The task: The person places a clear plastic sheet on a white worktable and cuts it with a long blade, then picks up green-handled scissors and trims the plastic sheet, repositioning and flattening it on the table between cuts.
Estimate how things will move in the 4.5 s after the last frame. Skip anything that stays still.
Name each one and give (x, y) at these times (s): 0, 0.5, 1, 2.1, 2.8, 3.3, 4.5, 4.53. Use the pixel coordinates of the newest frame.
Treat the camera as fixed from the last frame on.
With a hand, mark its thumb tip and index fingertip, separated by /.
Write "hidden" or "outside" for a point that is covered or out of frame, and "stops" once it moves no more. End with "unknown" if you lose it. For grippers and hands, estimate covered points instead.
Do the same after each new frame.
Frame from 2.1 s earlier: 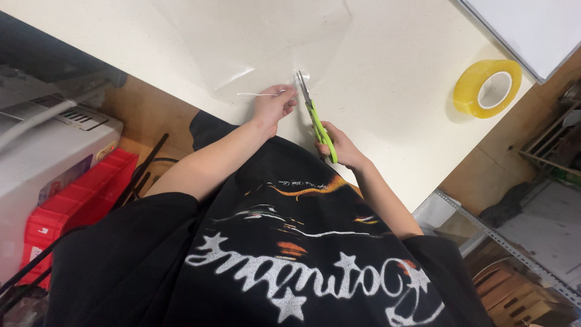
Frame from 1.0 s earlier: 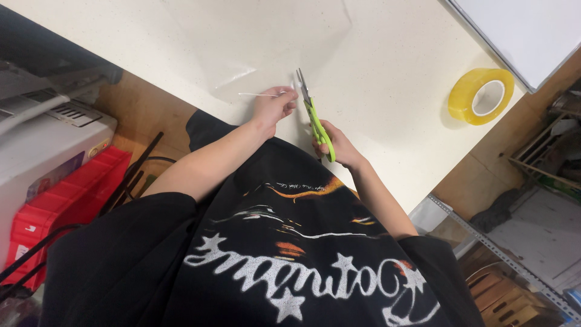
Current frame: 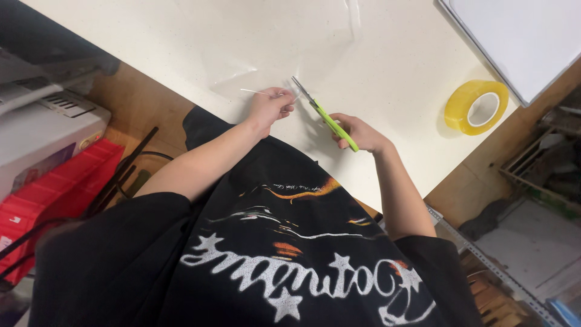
green-handled scissors: (323, 113) (319, 102) (315, 90) (302, 115) stops
clear plastic sheet: (271, 44) (263, 37) (256, 23) (255, 36) (257, 38) (261, 40) stops
left hand: (290, 97)/(291, 96) (277, 97)/(277, 97) (266, 87)/(269, 86) (284, 86)/(285, 85) (286, 86)/(288, 87) (289, 84)/(289, 84) stops
right hand: (338, 150)/(323, 123) (343, 133)/(323, 110) (343, 121)/(321, 99) (302, 148)/(297, 126) stops

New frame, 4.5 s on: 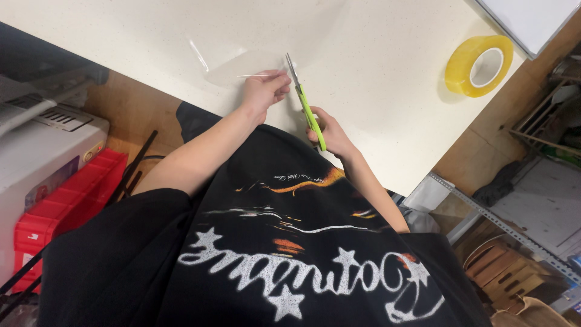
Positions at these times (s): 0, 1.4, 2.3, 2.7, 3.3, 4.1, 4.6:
green-handled scissors: (304, 103) (299, 99) (319, 120) (350, 78) stops
clear plastic sheet: (250, 35) (244, 37) (236, 31) (230, 22) (226, 18) outside outside
small white plastic snap piece: hidden hidden (292, 66) (292, 66) (305, 89) (367, 53) (407, 30)
left hand: (285, 78)/(285, 75) (286, 81)/(288, 80) (281, 75)/(284, 74) (279, 73)/(282, 74) (279, 85)/(280, 85) (204, 17)/outside (268, 79)/(263, 48)
right hand: (306, 136)/(301, 113) (299, 134)/(293, 108) (314, 156)/(320, 124) (340, 114)/(349, 102) (307, 88)/(310, 85) (311, 67)/(312, 69) (386, 75)/(399, 64)

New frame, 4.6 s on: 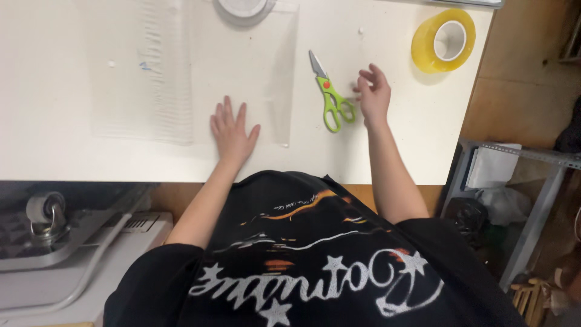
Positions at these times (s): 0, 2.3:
right hand: (359, 77)/(369, 63) (161, 110)/(157, 108)

